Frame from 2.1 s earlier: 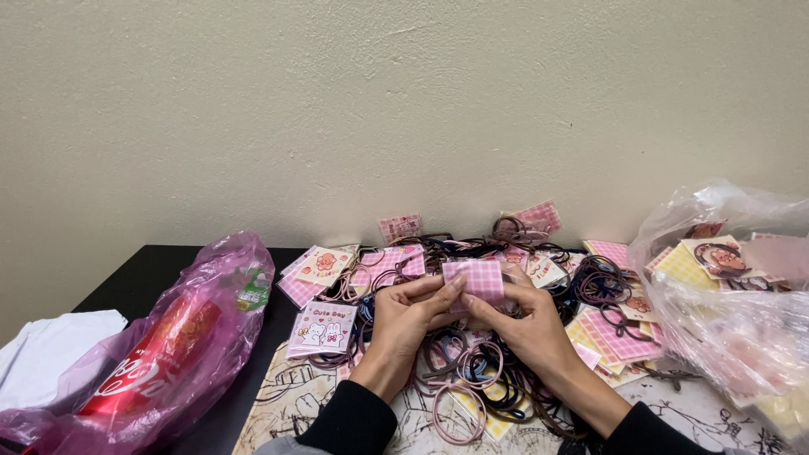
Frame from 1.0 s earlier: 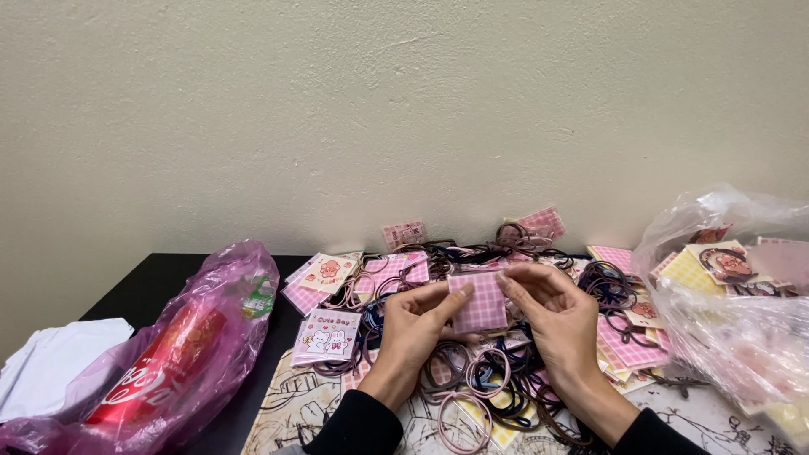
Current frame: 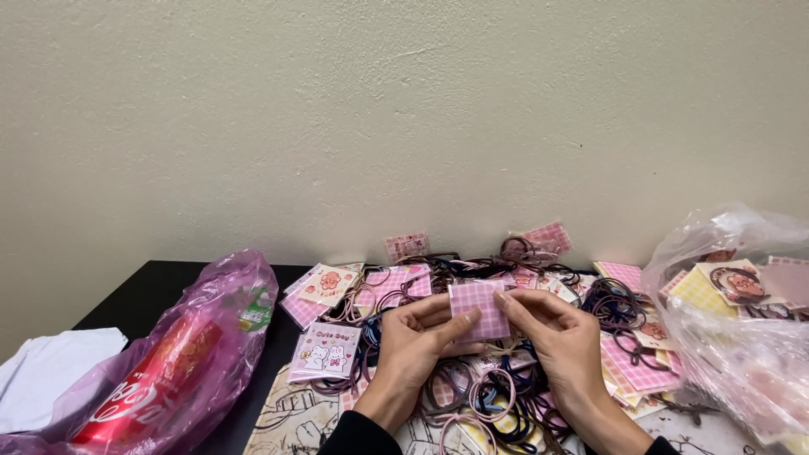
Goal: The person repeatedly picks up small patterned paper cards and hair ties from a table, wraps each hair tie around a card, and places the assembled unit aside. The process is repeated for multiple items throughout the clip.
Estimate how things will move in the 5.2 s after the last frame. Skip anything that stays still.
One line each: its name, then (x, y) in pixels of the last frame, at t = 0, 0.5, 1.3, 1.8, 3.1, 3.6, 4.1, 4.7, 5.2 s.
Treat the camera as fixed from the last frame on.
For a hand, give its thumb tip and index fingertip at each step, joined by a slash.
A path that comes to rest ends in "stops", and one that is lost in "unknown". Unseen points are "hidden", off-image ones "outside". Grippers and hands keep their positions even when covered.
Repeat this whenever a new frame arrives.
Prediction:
pink plaid card packet: (479, 310) (478, 312) (475, 312) (467, 324) (722, 289) stops
pink plaid card packet: (621, 276) (621, 276) (621, 276) (621, 276) (621, 276) (621, 276) (617, 273) (611, 274) (563, 248)
left hand: (479, 317)/(475, 298) (468, 304)/(475, 298) (469, 302)/(469, 294) (478, 310)/(478, 304) unknown
right hand: (503, 305)/(502, 292) (501, 307)/(500, 297) (505, 304)/(499, 290) (496, 308)/(488, 298) outside (596, 287)/(576, 276) (606, 285)/(609, 288) (624, 277)/(623, 285) (580, 246)/(573, 226)

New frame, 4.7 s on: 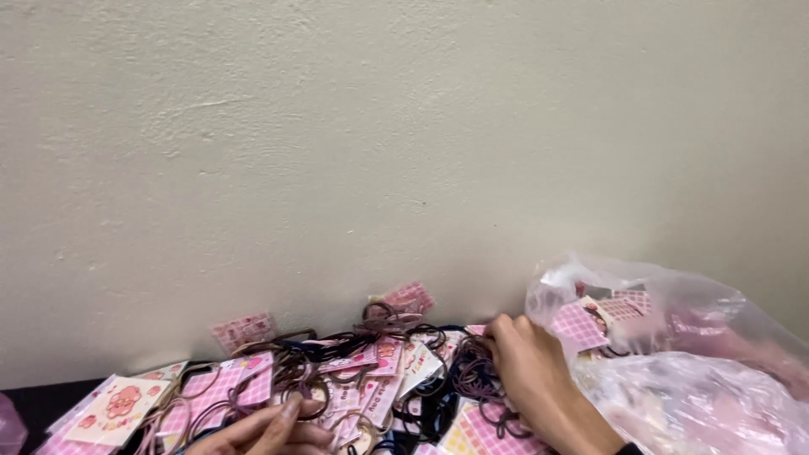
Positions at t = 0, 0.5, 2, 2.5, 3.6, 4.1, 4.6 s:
pink plaid card packet: (478, 331) (422, 321) (342, 408) (331, 415) (321, 427) (334, 425) (339, 436)
yellow plaid card packet: hidden hidden (337, 387) (286, 415) stops
left hand: (294, 409)/(323, 407) (293, 401)/(320, 403) (321, 442)/(305, 376) (317, 439)/(312, 426) (321, 435)/(336, 428) (338, 443)/(352, 422) (322, 433)/(331, 411)
right hand: (487, 337)/(488, 344) (432, 324)/(424, 300) (362, 415)/(362, 376) (355, 413)/(358, 403) (342, 429)/(339, 407) (346, 437)/(346, 397) (360, 417)/(360, 381)

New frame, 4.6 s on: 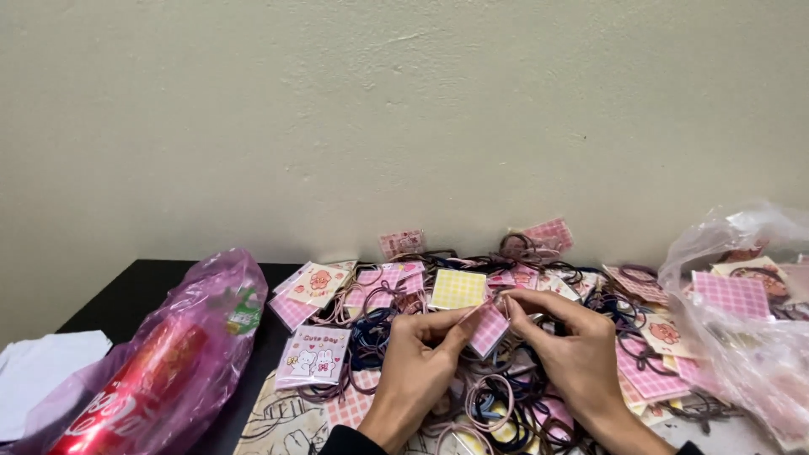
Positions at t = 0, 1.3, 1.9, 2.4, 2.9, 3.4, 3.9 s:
pink plaid card packet: (485, 327) (413, 305) (420, 304) (438, 313) (443, 318) (445, 318) (450, 320)
light blue hair ties: hidden (472, 330) (460, 348) (465, 323) (475, 326) (475, 324) (472, 338)
left hand: (482, 316)/(484, 305) (449, 307)/(431, 293) (456, 310)/(436, 297) (478, 328)/(459, 308) (489, 334)/(468, 314) (490, 332)/(468, 311) (492, 336)/(475, 318)
right hand: (508, 313)/(510, 286) (497, 327)/(485, 310) (487, 333)/(470, 320) (482, 316)/(485, 292) (483, 322)/(489, 303) (482, 319)/(487, 300) (479, 329)/(479, 314)

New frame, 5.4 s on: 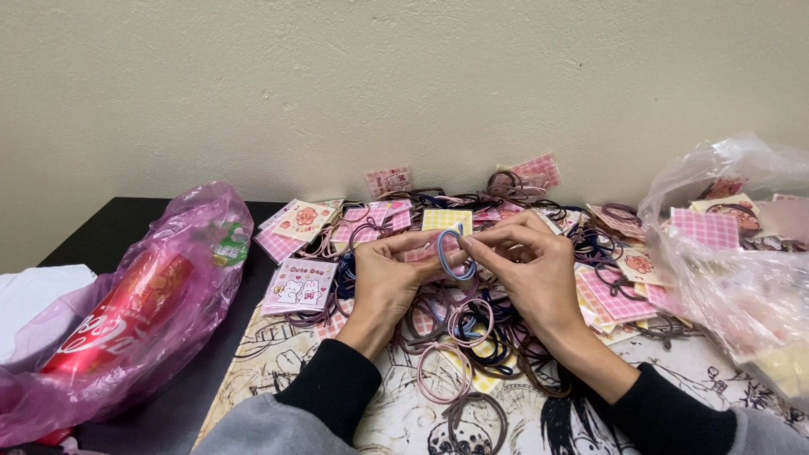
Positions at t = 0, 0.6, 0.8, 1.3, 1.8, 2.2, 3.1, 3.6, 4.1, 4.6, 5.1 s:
pink plaid card packet: (429, 252) (427, 252) (425, 251) (419, 246) (425, 254) (438, 238) (450, 237) (464, 240) (470, 245) (455, 233) (466, 257)
light blue hair ties: (455, 255) (453, 257) (457, 260) (463, 242) (467, 242) (480, 227) (483, 238) hidden hidden hidden hidden
left hand: (468, 256)/(451, 230) (466, 253)/(451, 234) (466, 253)/(453, 235) (460, 239)/(448, 228) (473, 235)/(463, 235) (458, 228)/(456, 229) (456, 226)/(455, 225) (457, 231)/(452, 232) (461, 236)/(457, 234) (448, 224)/(447, 225) (475, 245)/(470, 235)
right hand: (466, 244)/(473, 230) (465, 236)/(461, 236) (461, 245)/(457, 235) (462, 244)/(452, 246) (451, 258)/(457, 237) (460, 240)/(461, 230) (459, 246)/(456, 232) (462, 247)/(458, 233) (459, 251)/(456, 235) (471, 246)/(475, 219) (479, 234)/(482, 214)

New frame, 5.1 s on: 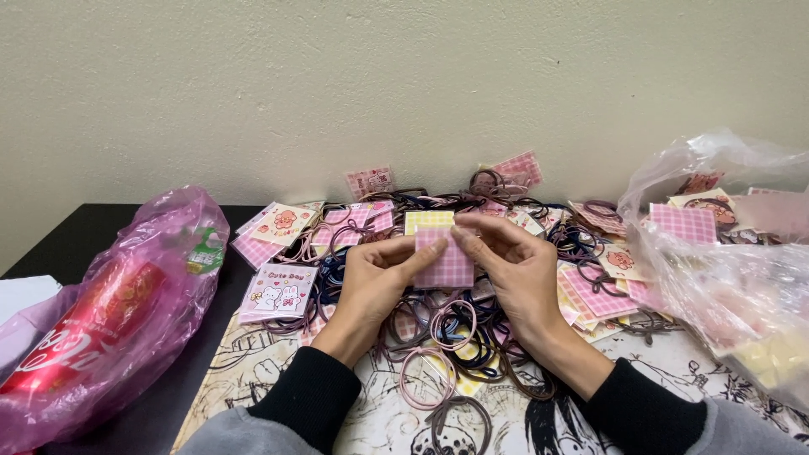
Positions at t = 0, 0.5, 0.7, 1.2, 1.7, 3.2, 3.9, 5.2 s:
left hand: (453, 245)/(448, 235) (442, 236)/(439, 233) (437, 231)/(435, 232) (444, 242)/(439, 232) (451, 264)/(441, 239) (439, 238)/(434, 236) (446, 245)/(433, 235) (436, 231)/(431, 234)
right hand: (456, 234)/(459, 213) (455, 228)/(458, 213) (460, 226)/(468, 215) (483, 206)/(457, 232) (468, 222)/(461, 230) (457, 232)/(461, 226) (452, 234)/(452, 232) (470, 223)/(469, 223)

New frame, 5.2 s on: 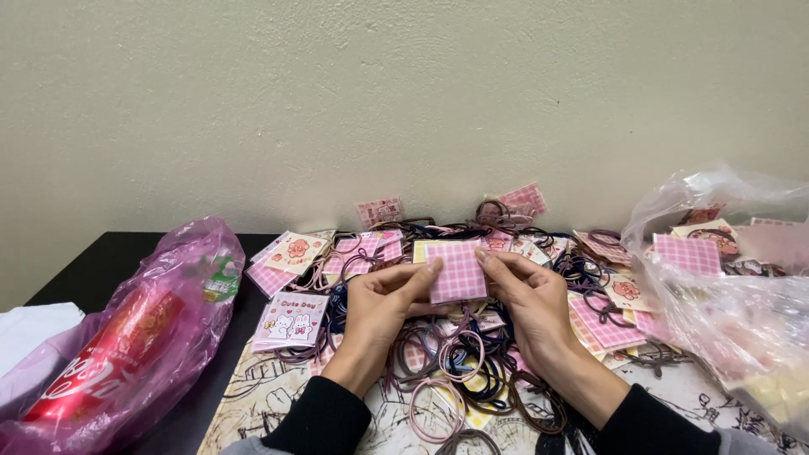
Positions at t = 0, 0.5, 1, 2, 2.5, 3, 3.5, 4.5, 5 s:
pink plaid card packet: (455, 270) (574, 266) (705, 249) stops
pink plaid card packet: hidden hidden hidden (496, 252) (444, 250) (442, 271) (449, 276) (456, 284) (442, 291)
left hand: (446, 262)/(441, 264) (426, 262)/(441, 270) (429, 261)/(444, 272) (433, 261)/(451, 273) (446, 275)/(454, 279) (452, 291)/(456, 276) (454, 284)/(460, 275) (459, 289)/(460, 296) (442, 272)/(436, 254)
right hand: (478, 254)/(477, 253) (650, 190)/(642, 209) outside (526, 255)/(525, 238) (468, 276)/(460, 267) (459, 295)/(457, 255) (473, 278)/(467, 260) (477, 275)/(476, 257) (488, 269)/(481, 254)

